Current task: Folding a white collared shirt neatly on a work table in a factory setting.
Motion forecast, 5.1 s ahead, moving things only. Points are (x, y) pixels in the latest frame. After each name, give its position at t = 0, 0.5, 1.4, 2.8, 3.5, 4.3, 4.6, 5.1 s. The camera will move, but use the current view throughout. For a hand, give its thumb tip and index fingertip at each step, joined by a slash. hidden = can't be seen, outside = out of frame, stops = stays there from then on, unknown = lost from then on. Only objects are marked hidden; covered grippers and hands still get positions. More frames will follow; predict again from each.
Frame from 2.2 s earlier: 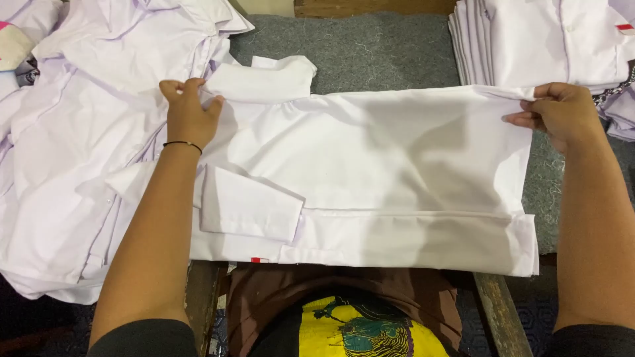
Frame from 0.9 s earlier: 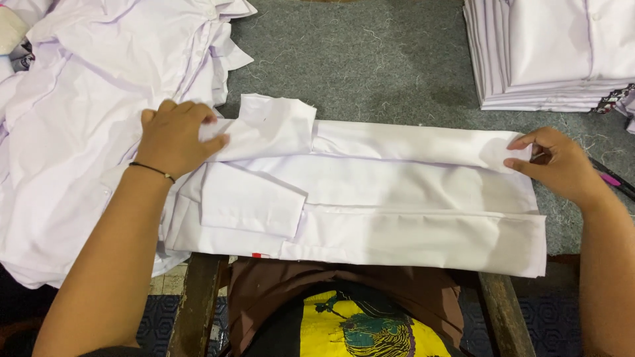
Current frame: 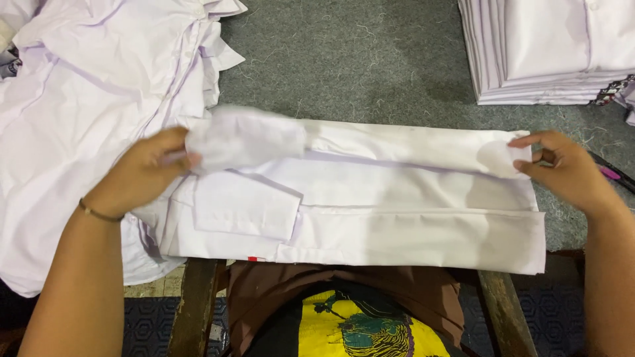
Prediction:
white collared shirt: (342, 190) (338, 194) (327, 193) (340, 194) (345, 191) (336, 192) (335, 191) (318, 189)
left hand: (197, 160)/(205, 162) (195, 177)/(185, 174) (276, 225)/(271, 194) (204, 164)/(196, 140) (183, 130)/(183, 139) (189, 116)/(187, 79) (209, 172)/(187, 138) (191, 173)/(170, 139)
right hand: (518, 164)/(511, 146) (523, 156)/(519, 141) (355, 179)/(338, 171) (229, 162)/(219, 141) (225, 145)/(221, 144) (229, 135)/(219, 126) (216, 149)/(213, 149) (298, 71)/(298, 58)

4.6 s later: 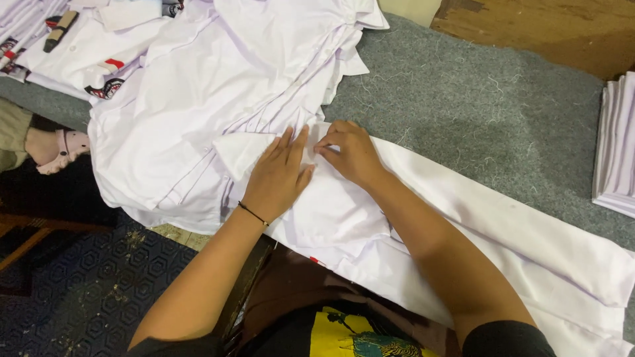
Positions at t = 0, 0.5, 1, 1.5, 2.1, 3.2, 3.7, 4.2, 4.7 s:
white collared shirt: (422, 233) (413, 226) (416, 229) (417, 229) (420, 237) (427, 234) (428, 234) (416, 241) (415, 245)
left hand: (312, 167)/(306, 129) (299, 162)/(295, 126) (282, 159)/(297, 147) (362, 227)/(368, 202) (374, 172)/(359, 138) (393, 229)/(400, 195) (343, 234)/(366, 229) (330, 254)/(344, 248) (309, 113)/(274, 140)
right hand: (321, 147)/(319, 146) (421, 103)/(429, 93) (367, 152)/(365, 135) (413, 103)/(411, 105) (401, 177)/(403, 148) (553, 258)/(572, 220) outside/(631, 275) (620, 327)/(617, 314) outside

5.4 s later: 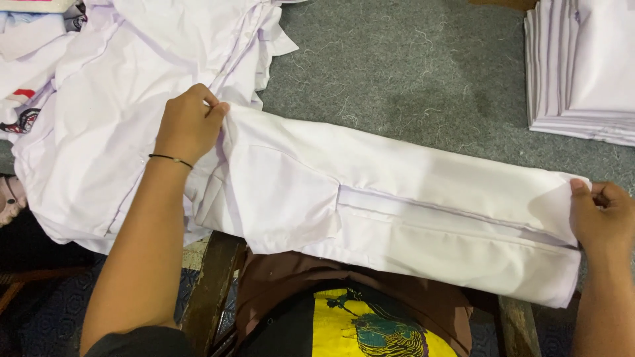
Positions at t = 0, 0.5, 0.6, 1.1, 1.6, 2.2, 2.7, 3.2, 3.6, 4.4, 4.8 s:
left hand: (221, 105)/(215, 114) (226, 106)/(227, 92) (225, 108)/(235, 99) (245, 108)/(247, 103) (229, 114)/(234, 114) (319, 195)/(319, 156) (227, 191)/(223, 202) (208, 207)/(232, 185) (243, 163)/(243, 156) (238, 181)/(221, 160) (242, 200)/(230, 173)
right hand: (577, 182)/(581, 200) (582, 173)/(586, 188) (581, 174)/(585, 188) (577, 173)/(576, 195) (571, 178)/(584, 197) (486, 203)/(489, 170) (449, 204)/(444, 182) (329, 205)/(307, 192) (342, 138)/(343, 146) (392, 203)/(392, 191) (490, 247)/(494, 234)

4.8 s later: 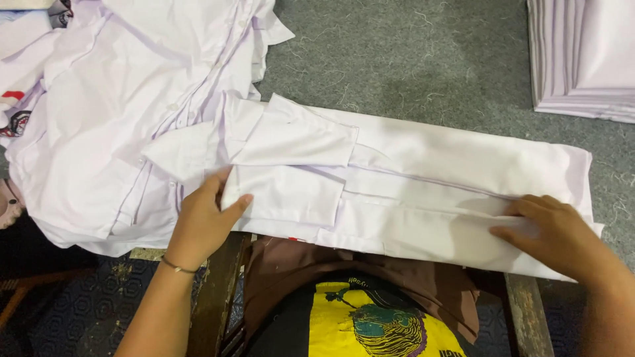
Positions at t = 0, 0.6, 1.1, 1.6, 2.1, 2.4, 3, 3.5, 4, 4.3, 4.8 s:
left hand: (246, 197)/(232, 170) (239, 173)/(238, 168) (244, 175)/(237, 170) (248, 169)/(230, 151) (290, 170)/(282, 136) (291, 173)/(280, 138) (298, 132)/(278, 91) (298, 176)/(258, 132) (295, 173)/(256, 131) (293, 173)/(256, 130) (264, 181)/(267, 144)
right hand: (498, 233)/(502, 220) (589, 211)/(580, 204) (576, 211)/(574, 194) (588, 210)/(603, 191) (310, 206)/(298, 169) (347, 205)/(341, 169) (353, 202)/(348, 171) (292, 166)/(271, 146) (296, 120)/(282, 92) (270, 156)/(256, 131) (379, 140)/(369, 111)

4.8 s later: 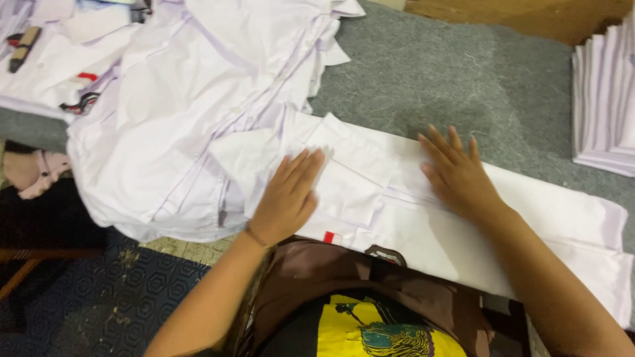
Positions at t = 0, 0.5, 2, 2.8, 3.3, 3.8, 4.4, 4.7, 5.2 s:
white collared shirt: (415, 206) (447, 200) (444, 213) (433, 204) (425, 204) (438, 204) (434, 204) (434, 203) (416, 207)
left hand: (312, 191)/(324, 157) (422, 207)/(430, 177) (416, 206)/(415, 174) (448, 163)/(448, 146) (435, 151)/(429, 147) (441, 155)/(444, 142) (435, 157)/(439, 144) (437, 158)/(440, 145) (512, 234)/(532, 210)
right hand: (425, 168)/(418, 140) (456, 218)/(468, 181) outside outside/(629, 202) outside (499, 204)/(514, 176) (558, 229)/(587, 205) (616, 253)/(632, 231) outside

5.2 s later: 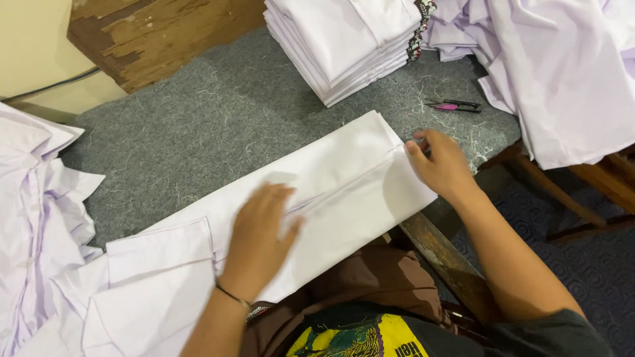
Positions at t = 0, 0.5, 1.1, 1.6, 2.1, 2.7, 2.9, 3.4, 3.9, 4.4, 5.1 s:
white collared shirt: (250, 244) (249, 242) (247, 242) (247, 242) (248, 244) (247, 242) (246, 242) (243, 242) (244, 241) (239, 245) (236, 247)
left hand: (300, 218)/(295, 191) (393, 204)/(380, 171) (370, 197)/(370, 178) (363, 176)/(355, 155) (376, 197)/(377, 179) (375, 198)/(376, 182) (376, 199)/(377, 183) (360, 172)/(361, 169) (346, 178)/(334, 159) (318, 197)/(285, 167) (306, 205)/(313, 184)
right hand: (407, 148)/(413, 140) (399, 153)/(405, 159) (417, 134)/(392, 143) (371, 175)/(362, 154) (399, 157)/(413, 131) (394, 156)/(391, 126) (390, 159)/(390, 124) (372, 170)/(369, 132) (378, 165)/(367, 139) (337, 229)/(327, 176) (362, 216)/(343, 198)

